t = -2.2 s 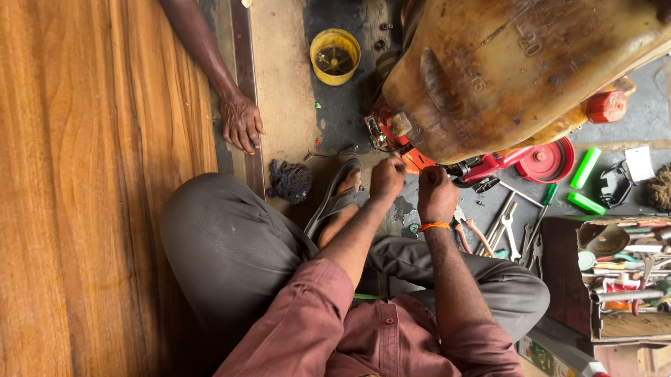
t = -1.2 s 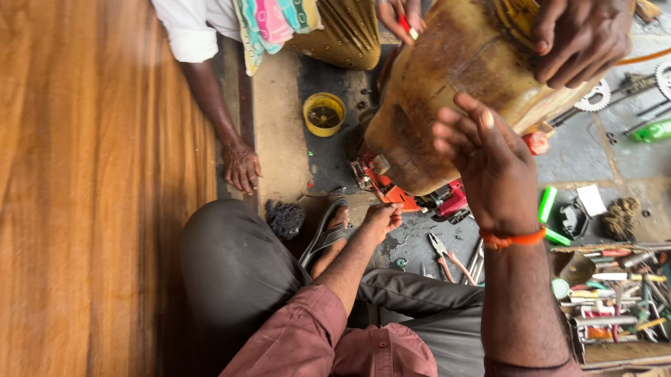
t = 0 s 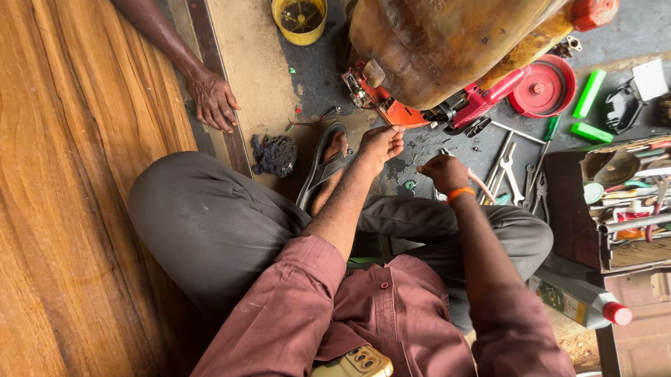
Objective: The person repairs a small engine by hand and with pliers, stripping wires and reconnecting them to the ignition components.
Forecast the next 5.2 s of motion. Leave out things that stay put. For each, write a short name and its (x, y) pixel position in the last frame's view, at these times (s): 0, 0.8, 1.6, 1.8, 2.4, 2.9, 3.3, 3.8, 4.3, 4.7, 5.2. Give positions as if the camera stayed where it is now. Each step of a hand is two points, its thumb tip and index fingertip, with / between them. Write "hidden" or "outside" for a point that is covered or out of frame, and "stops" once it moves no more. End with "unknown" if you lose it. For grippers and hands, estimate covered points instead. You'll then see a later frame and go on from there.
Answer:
sprayer engine with yellowed tank: (451, 47) (451, 47) (451, 47) (451, 47) (451, 47) (451, 47) (451, 47) (451, 47) (462, 36) (457, 39) (455, 41)
small metal nut: (420, 169) (429, 157) (425, 138) (420, 136) (407, 127) (400, 127) (401, 127) (398, 125) hidden hidden hidden
left hand: (396, 127)/(402, 130) (396, 124)/(398, 128) (397, 124)/(400, 128) (397, 124)/(401, 128) (397, 124)/(401, 128) (398, 124)/(402, 128) (395, 124)/(399, 127) (389, 122)/(393, 127) (362, 100)/(359, 95) (363, 101)/(362, 100) (364, 98)/(362, 100)
right hand: (418, 170)/(428, 171) (439, 161)/(429, 150) (431, 137)/(418, 135) (433, 137)/(419, 133) (405, 133)/(410, 127) (404, 133)/(407, 127) (401, 125)/(409, 123) (403, 126)/(405, 123) (405, 121)/(406, 115) (377, 107)/(377, 100) (375, 91)/(372, 99)

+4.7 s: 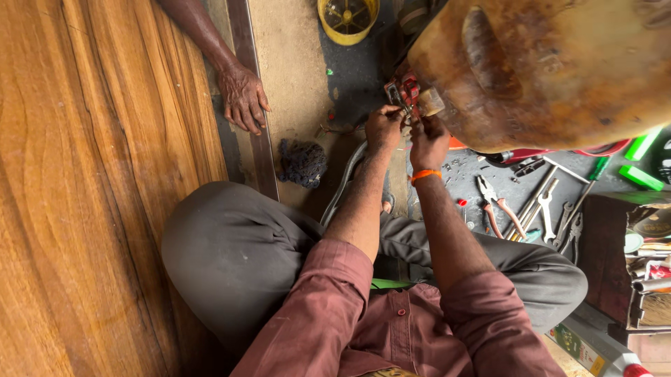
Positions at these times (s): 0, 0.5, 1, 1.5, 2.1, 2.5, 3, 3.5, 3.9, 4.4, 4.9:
sprayer engine with yellowed tank: (535, 73) (532, 76) (533, 76) (537, 71) (554, 66) (551, 72) (544, 76) (554, 82) (556, 77) stops
right hand: (418, 123)/(419, 115) (418, 104)/(412, 112) (417, 108)/(411, 115) (419, 107)/(413, 118) (417, 110)/(411, 111) (417, 113)/(411, 120) (415, 121)/(408, 122) stops

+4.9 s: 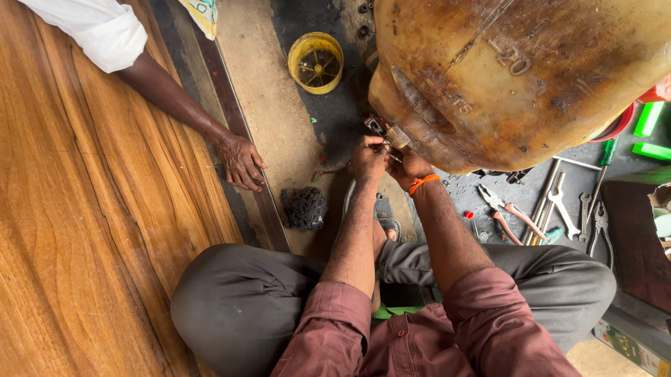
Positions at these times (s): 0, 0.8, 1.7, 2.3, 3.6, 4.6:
sprayer engine with yellowed tank: (508, 84) (496, 51) (506, 68) (502, 78) (505, 59) (497, 74)
pink-handled pliers: (501, 210) (501, 210) (501, 210) (501, 210) (433, 206) (400, 152)
right hand: (399, 142)/(390, 148) (402, 127)/(398, 125) (396, 138)/(391, 139) (392, 134)/(388, 139) (428, 218)/(421, 213) (400, 169)/(411, 177)

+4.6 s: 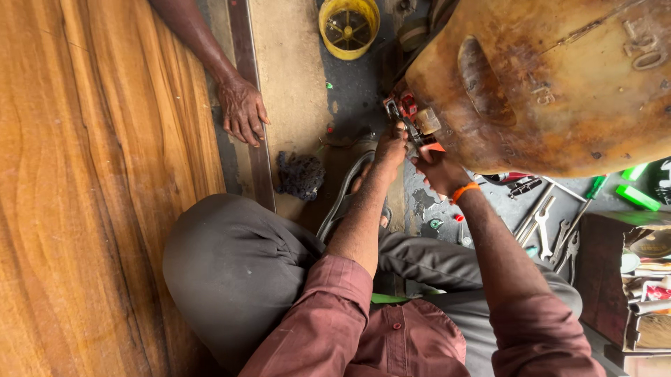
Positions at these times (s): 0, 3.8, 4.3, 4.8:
sprayer engine with yellowed tank: (535, 89) (595, 160) (561, 132) (561, 132)
pink-handled pliers: (418, 143) (541, 261) stops
left hand: (402, 125)/(408, 134) (591, 78)/(567, 59) (473, 165)/(460, 155) (499, 203)/(506, 192)
right hand: (414, 161)/(422, 172) (474, 207)/(475, 204) (505, 213)/(502, 211) (510, 217)/(505, 212)

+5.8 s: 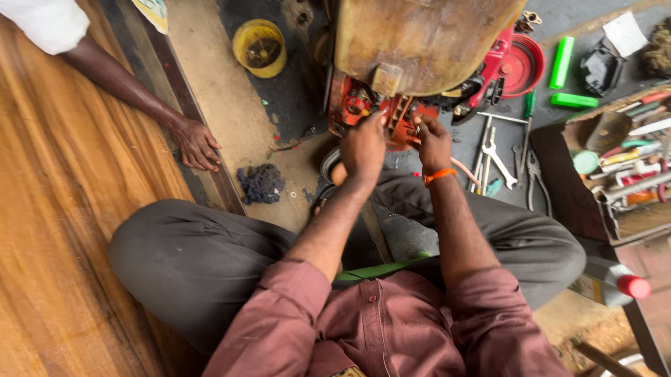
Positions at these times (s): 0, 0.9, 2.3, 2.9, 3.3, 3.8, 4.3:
left hand: (381, 121)/(381, 118) (395, 112)/(390, 106) (405, 127)/(405, 120) (410, 126)/(407, 121) (412, 122)/(408, 120) stops
right hand: (418, 120)/(413, 118) (419, 114)/(415, 111) (420, 129)/(424, 124) (417, 132)/(425, 126) (419, 132)/(426, 125) (423, 130)/(419, 130) (430, 125)/(417, 128)

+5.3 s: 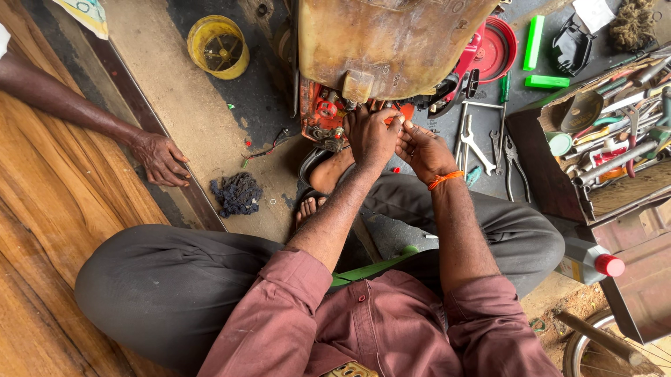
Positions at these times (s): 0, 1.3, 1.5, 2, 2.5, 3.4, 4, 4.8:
left hand: (401, 117)/(394, 115) (399, 118)/(392, 114) (397, 118)/(391, 112) (395, 113)/(386, 107) (389, 124)/(387, 112) (386, 129)/(383, 119) (391, 103)/(373, 93) (394, 98)/(381, 97)
right hand: (411, 124)/(403, 127) (405, 127)/(400, 127) (398, 128)/(399, 126) (399, 128)/(395, 128) (401, 122)/(397, 125) (403, 105)/(399, 111) (400, 120)/(393, 121) (423, 137)/(431, 134)

